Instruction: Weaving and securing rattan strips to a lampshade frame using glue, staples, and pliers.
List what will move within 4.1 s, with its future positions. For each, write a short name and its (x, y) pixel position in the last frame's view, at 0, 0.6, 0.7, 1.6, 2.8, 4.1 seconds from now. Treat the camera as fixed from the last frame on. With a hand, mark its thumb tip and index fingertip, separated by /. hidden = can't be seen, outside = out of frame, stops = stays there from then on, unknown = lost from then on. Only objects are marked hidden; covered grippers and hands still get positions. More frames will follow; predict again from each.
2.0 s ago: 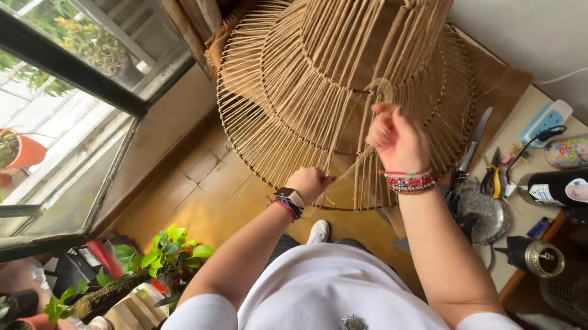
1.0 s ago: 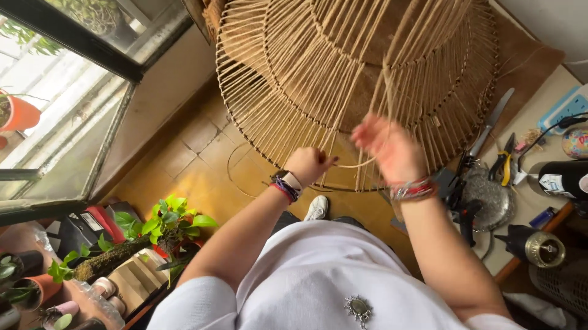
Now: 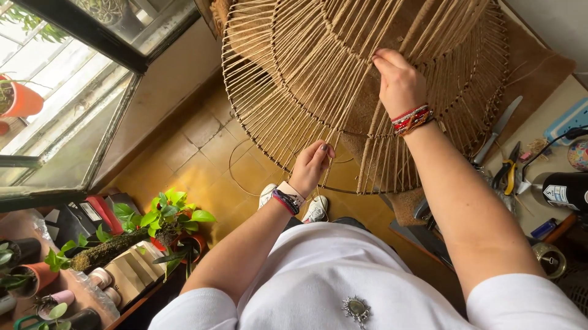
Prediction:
long thin rattan strip: (349, 103) (358, 104) (358, 107) (365, 126) (347, 166) (354, 175)
left hand: (326, 146)/(335, 157) (345, 139)/(349, 140) (346, 139)/(350, 139) (365, 146)/(365, 144) (343, 187)/(333, 192) (350, 182)/(339, 195)
right hand: (379, 63)/(374, 57) (389, 75)/(385, 59) (403, 89)/(397, 74) (379, 102)/(378, 96) (396, 176)/(393, 183) (358, 196)/(352, 197)

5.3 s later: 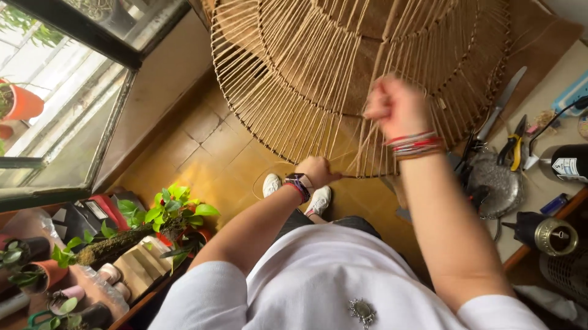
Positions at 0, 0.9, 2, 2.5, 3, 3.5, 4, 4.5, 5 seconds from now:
long thin rattan strip: (358, 151) (343, 162) (352, 158) (352, 158) (350, 152) (329, 145) stops
left hand: (342, 174)/(328, 174) (342, 158)/(334, 172) (343, 168)/(331, 174) (346, 169)/(331, 175) (345, 164)/(338, 179) (324, 161)/(332, 161) (326, 168)/(335, 170) (332, 169)/(337, 173) (328, 171)/(327, 172)
right hand: (384, 82)/(375, 86) (351, 193)/(348, 198) (362, 126)/(354, 133) (367, 128)/(352, 128) (360, 141)/(346, 141) (365, 154)/(363, 153) (339, 113)/(345, 111) (340, 107)/(344, 108) (342, 98)/(346, 102)

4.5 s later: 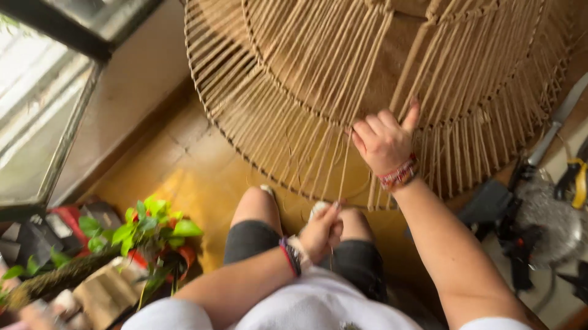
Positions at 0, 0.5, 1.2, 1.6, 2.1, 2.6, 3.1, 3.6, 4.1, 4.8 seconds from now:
long thin rattan strip: (344, 179) (337, 176) (336, 193) (337, 192) (335, 223) (326, 236) (331, 233) (325, 233) stops
left hand: (338, 203)/(344, 208) (333, 205)/(332, 207) (333, 203)/(342, 205) (321, 163)/(325, 167) (328, 217)/(335, 210) (328, 228)/(319, 247) (333, 241)/(326, 256) (330, 250)/(322, 254) (329, 241)/(321, 237) (335, 252)/(325, 256)
right hand: (353, 124)/(357, 126) (354, 111)/(360, 117) (372, 195)/(370, 183) (347, 198)/(343, 188) (350, 259)/(341, 264) (346, 268)/(342, 262) (343, 261)/(340, 256) (353, 262)/(344, 254) (363, 268)/(357, 276) (354, 263)/(344, 244)

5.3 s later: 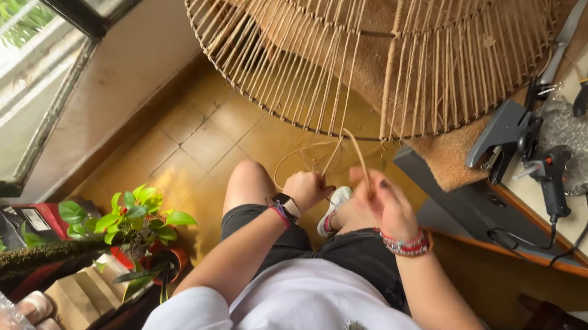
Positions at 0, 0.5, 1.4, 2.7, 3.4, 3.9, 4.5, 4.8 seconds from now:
long thin rattan strip: (327, 167) (327, 171) (325, 175) (344, 101) (364, 54) (372, 11) (360, 100) (388, 104)
left hand: (334, 191)/(324, 191) (334, 186)/(330, 191) (334, 188)/(328, 189) (349, 145)/(346, 148) (371, 35)/(364, 48) outside (356, 104)/(362, 110) (361, 135)/(337, 122)
right hand: (374, 187)/(351, 175) (366, 200)/(351, 204) (358, 216)/(351, 210) (358, 72)/(353, 71) (362, 63)/(351, 68) (368, 26)/(359, 66) (390, 117)/(384, 130) (392, 87)/(365, 90)

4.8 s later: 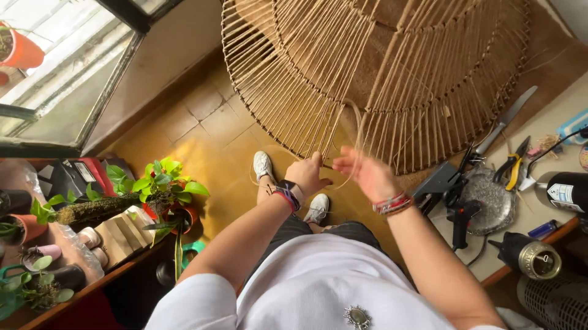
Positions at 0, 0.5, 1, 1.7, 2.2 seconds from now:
long thin rattan strip: (355, 165) (335, 153) (331, 165) (341, 179) (332, 148)
left hand: (334, 180)/(321, 167) (332, 179)/(324, 171) (333, 175)/(330, 170) (327, 180)/(320, 170) (343, 178)/(324, 182)
right hand: (357, 160)/(342, 154) (364, 156)/(345, 155) (344, 189)/(344, 194) (365, 152)/(347, 152) (339, 125)/(341, 139)

